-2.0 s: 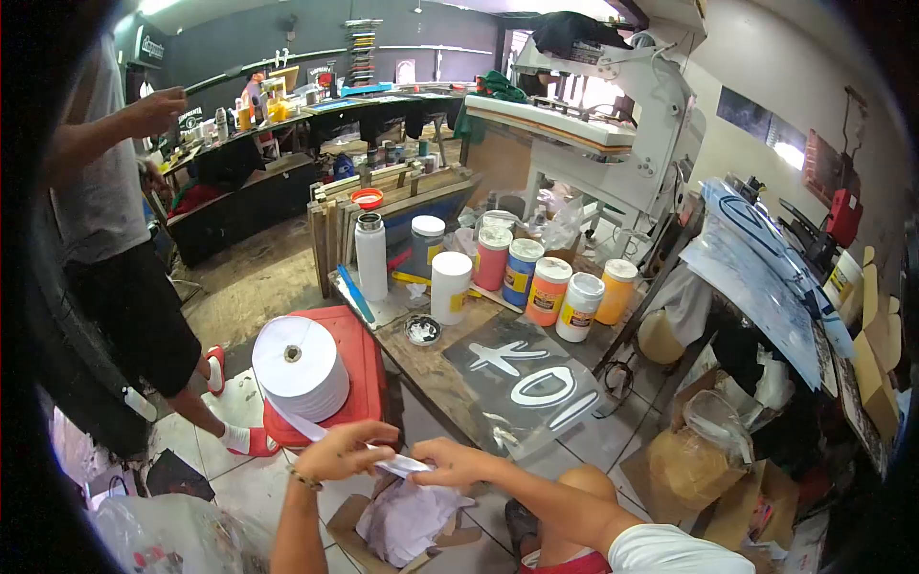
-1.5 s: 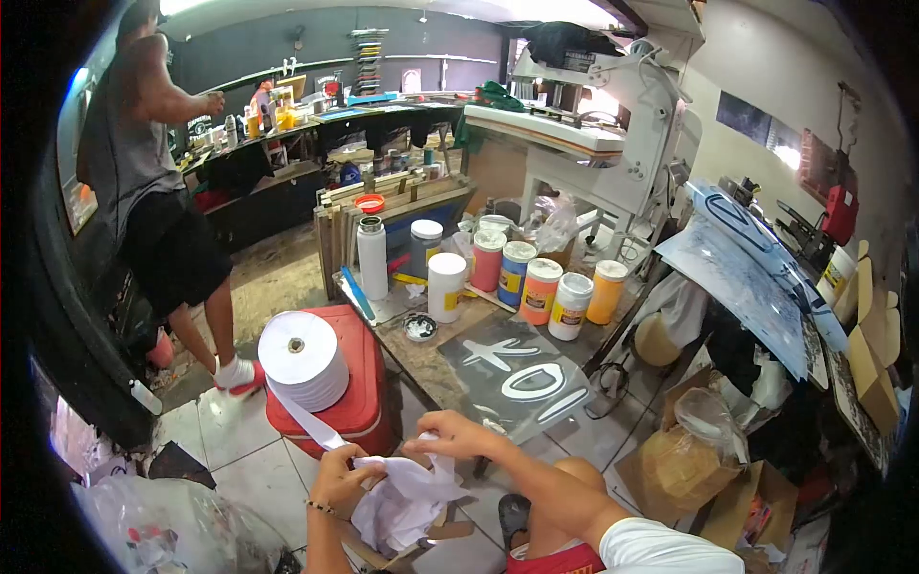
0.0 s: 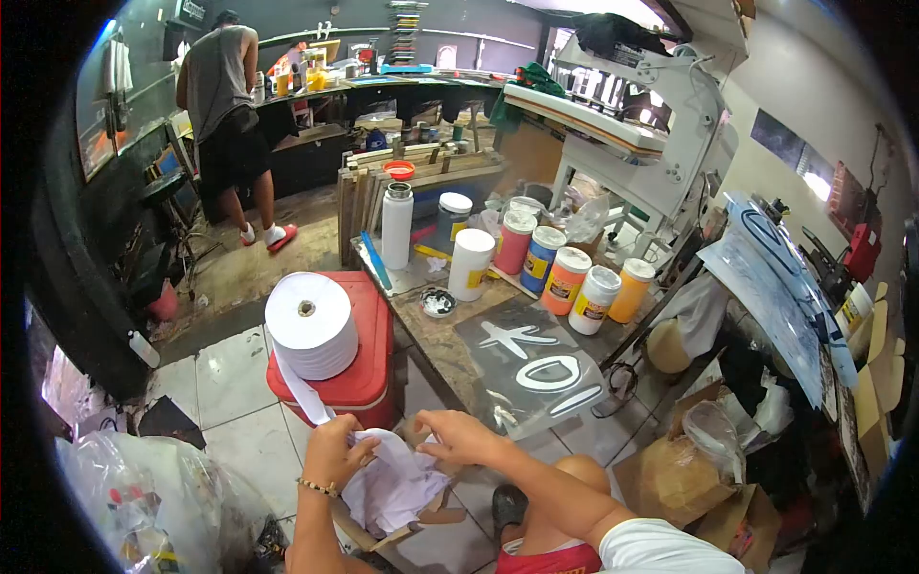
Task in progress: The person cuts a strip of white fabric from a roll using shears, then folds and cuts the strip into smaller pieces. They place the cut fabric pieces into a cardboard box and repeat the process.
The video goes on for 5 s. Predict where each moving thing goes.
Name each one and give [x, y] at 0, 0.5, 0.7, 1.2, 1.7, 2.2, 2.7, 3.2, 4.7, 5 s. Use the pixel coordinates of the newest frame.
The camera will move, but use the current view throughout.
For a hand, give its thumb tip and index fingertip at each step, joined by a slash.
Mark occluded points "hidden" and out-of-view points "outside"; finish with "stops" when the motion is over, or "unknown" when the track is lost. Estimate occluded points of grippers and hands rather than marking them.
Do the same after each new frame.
white fabric strip: [359, 436] [370, 437] [366, 441] [363, 435] [373, 447] [369, 433] [373, 439] [322, 391] [382, 393] [377, 397]
left hand: [377, 440]/[356, 434] [372, 441]/[369, 428] [373, 448]/[374, 425] [396, 458]/[385, 444] [389, 469]/[385, 449] [395, 449]/[391, 422] [368, 454]/[367, 421] [249, 313]/[251, 306] [353, 406]/[357, 357] [343, 404]/[343, 391]
right hand: [419, 447]/[417, 421] [421, 449]/[413, 439] [421, 448]/[411, 442] [422, 450]/[413, 447] [426, 442]/[420, 436] [386, 466]/[390, 442] [416, 457]/[406, 443] [401, 446]/[388, 428] [418, 391]/[425, 376] [428, 400]/[432, 379]

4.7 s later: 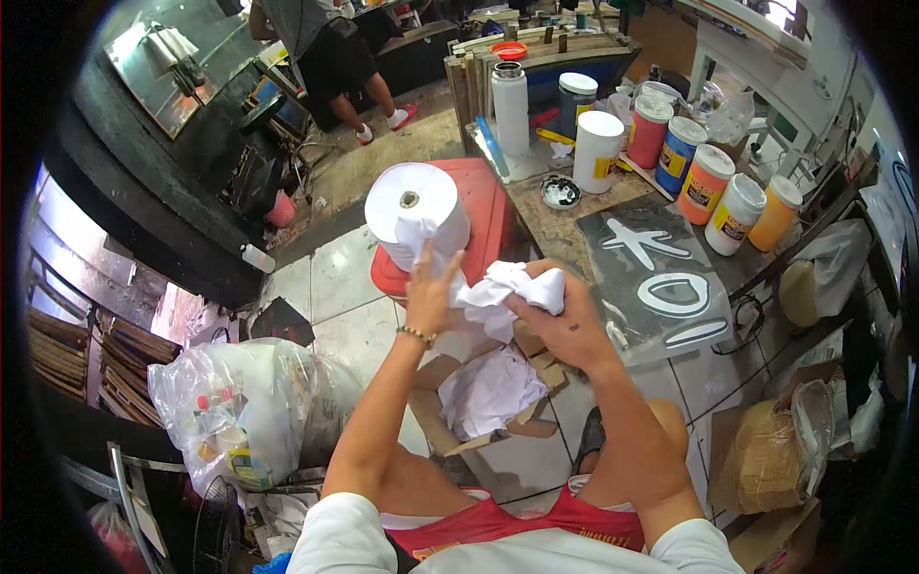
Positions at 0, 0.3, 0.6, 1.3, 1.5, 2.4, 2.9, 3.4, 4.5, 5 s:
white fabric strip: [477, 294] [477, 297] [463, 284] [443, 244] [444, 250] [473, 222] [449, 267] [428, 287] [435, 271] [433, 268]
left hand: [452, 304]/[458, 251] [447, 299]/[448, 286] [372, 237]/[373, 220] [494, 335]/[510, 265] [475, 309]/[485, 277] [437, 243]/[445, 200] [430, 281]/[430, 265] [425, 318]/[426, 307] [443, 327]/[446, 314] [436, 326]/[442, 314]
right hand: [507, 300]/[520, 282] [521, 311]/[529, 285] [516, 311]/[531, 288] [502, 320]/[498, 287] [524, 308]/[509, 268] [500, 298]/[502, 276] [536, 270]/[541, 262] [533, 301]/[534, 292] unknown

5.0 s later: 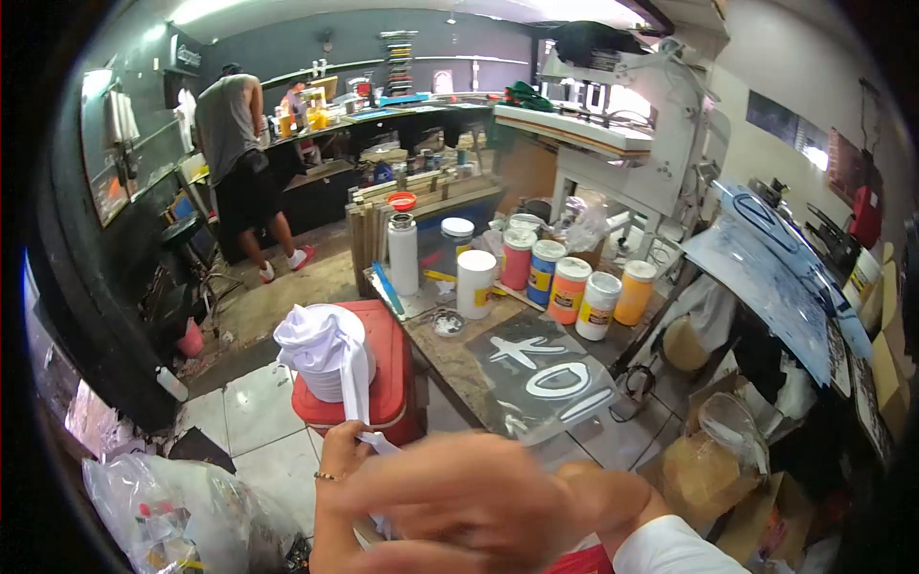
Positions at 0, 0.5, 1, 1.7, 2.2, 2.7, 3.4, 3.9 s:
white fabric strip: [355, 390] [358, 389] [368, 387] [376, 386] [370, 384] [357, 395] [387, 388] [377, 397]
left hand: [364, 439]/[367, 428] [369, 436]/[373, 425] [387, 436]/[387, 425] [392, 437]/[396, 427] [379, 430]/[382, 419] [353, 426]/[354, 416] [435, 456]/[426, 422] [426, 445]/[423, 437]
right hand: [361, 573]/[355, 538] [429, 445]/[419, 420] [421, 416]/[428, 417] [414, 458]/[404, 423] [417, 448]/[411, 427] [429, 425]/[426, 418] [427, 443]/[420, 433] [431, 432]/[427, 418]

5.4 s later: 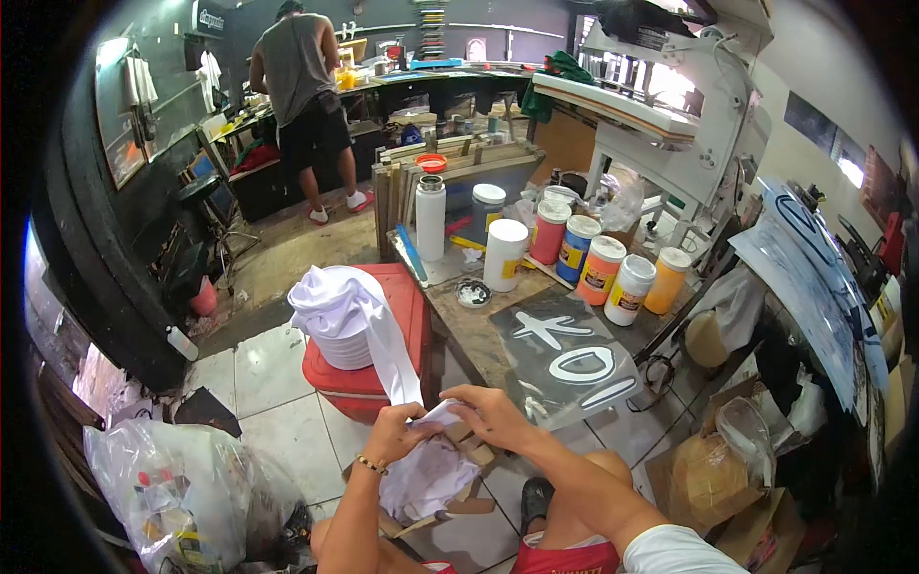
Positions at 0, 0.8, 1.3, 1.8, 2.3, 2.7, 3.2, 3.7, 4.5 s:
left hand: [442, 425]/[430, 419] [434, 426]/[422, 420] [432, 428]/[425, 421] [433, 428]/[425, 422] [423, 430]/[409, 417] [396, 423]/[390, 407] [387, 422]/[382, 407] [402, 421]/[391, 405] [392, 418]/[384, 410]
right hand: [454, 405]/[446, 390] [453, 408]/[451, 381] [458, 411]/[458, 403] [456, 418]/[447, 409] [464, 410]/[456, 402] stops

